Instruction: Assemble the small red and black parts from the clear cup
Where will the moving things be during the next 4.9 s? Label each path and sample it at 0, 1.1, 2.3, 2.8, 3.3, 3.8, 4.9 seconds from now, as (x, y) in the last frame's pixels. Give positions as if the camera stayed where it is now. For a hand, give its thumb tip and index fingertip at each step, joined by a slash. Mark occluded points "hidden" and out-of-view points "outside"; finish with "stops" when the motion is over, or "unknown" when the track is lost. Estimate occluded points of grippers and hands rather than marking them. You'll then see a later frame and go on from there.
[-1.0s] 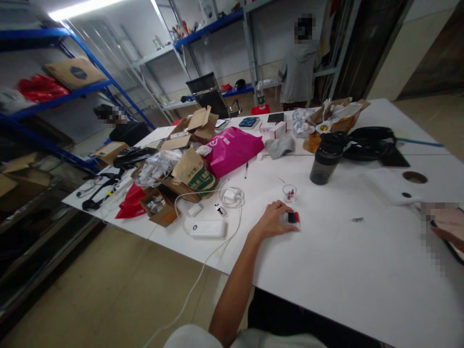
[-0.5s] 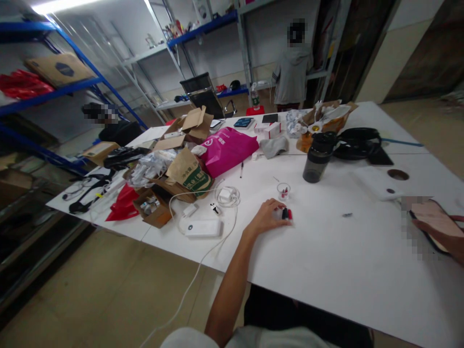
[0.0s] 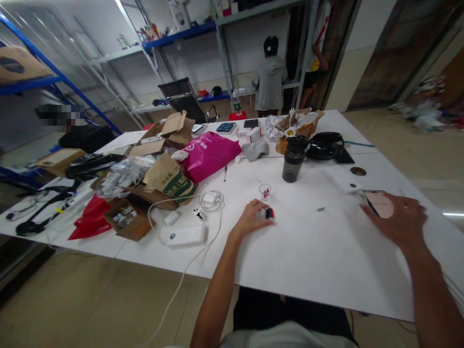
smartphone with pinkish screen: (381, 205) (390, 212) stops
small black insulating sleeve: (267, 213) (256, 193) (277, 209) stops
small metal alligator clip: (319, 210) (307, 193) (285, 209) stops
left hand: (275, 225)/(271, 209) (258, 200)/(258, 192) (273, 209)/(275, 205) stops
right hand: (365, 205)/(383, 193) (310, 189)/(310, 190) (285, 212)/(285, 209) (284, 213)/(284, 210) (286, 208)/(286, 217) (288, 207)/(288, 217) (286, 209)/(286, 209)

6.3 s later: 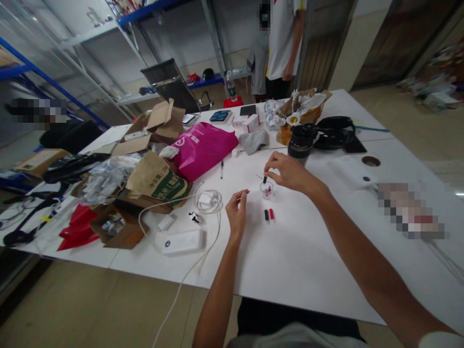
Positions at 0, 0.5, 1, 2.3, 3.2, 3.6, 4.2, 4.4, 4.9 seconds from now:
small black insulating sleeve: (265, 179) (267, 187) stops
right hand: (266, 174)/(265, 175) (267, 182)/(266, 183) (266, 185)/(266, 186) (266, 185)/(266, 186) (266, 185)/(265, 185) (266, 181)/(266, 181) (337, 188)/(340, 185) (350, 197)/(358, 194) (353, 195)/(358, 194)

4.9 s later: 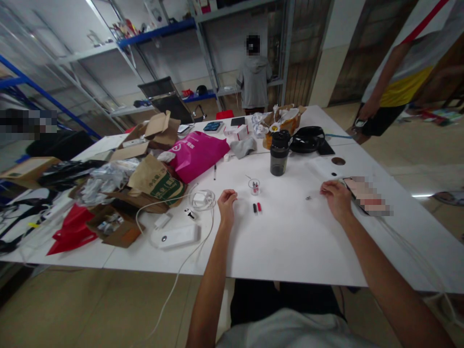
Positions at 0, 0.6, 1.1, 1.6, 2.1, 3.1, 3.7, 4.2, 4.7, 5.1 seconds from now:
small black insulating sleeve: (254, 208) (254, 208) (255, 206) (254, 207) (246, 200) (242, 191) (267, 203) (273, 207) stops
small metal alligator clip: (307, 198) (307, 198) (306, 197) (319, 187) (317, 186) (312, 187) (279, 206) stops
left hand: (236, 194)/(234, 194) (258, 208)/(253, 200) (260, 217)/(258, 204) (258, 215)/(255, 205) (250, 203)/(251, 196) (242, 192)/(242, 189) (267, 207)/(266, 204) (273, 210)/(274, 208) stops
right hand: (322, 186)/(326, 185) (313, 187)/(314, 186) (305, 197)/(305, 198) (321, 182)/(321, 183) (319, 183)/(323, 182) (318, 183)/(318, 182) (279, 211)/(279, 207) stops

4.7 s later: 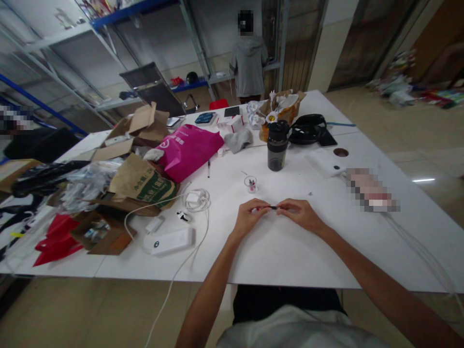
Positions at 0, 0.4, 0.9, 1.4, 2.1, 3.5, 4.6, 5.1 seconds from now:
small black insulating sleeve: (273, 208) (273, 207) (272, 205) (272, 206) (273, 206) (242, 175) (247, 183) (247, 184)
small metal alligator clip: (278, 208) (278, 207) (278, 205) (277, 205) (278, 205) (244, 170) hidden hidden
left hand: (271, 209)/(270, 207) (272, 210)/(271, 206) (270, 208)/(269, 204) (271, 209)/(270, 205) (272, 209)/(270, 206) (239, 190)/(238, 188) (239, 190)/(238, 192) (240, 190)/(238, 192)
right hand: (277, 212)/(276, 210) (278, 209)/(277, 210) (279, 208)/(279, 207) (279, 207)/(277, 205) (279, 208)/(279, 208) (244, 170)/(244, 171) (246, 180)/(246, 180) (247, 182)/(247, 181)

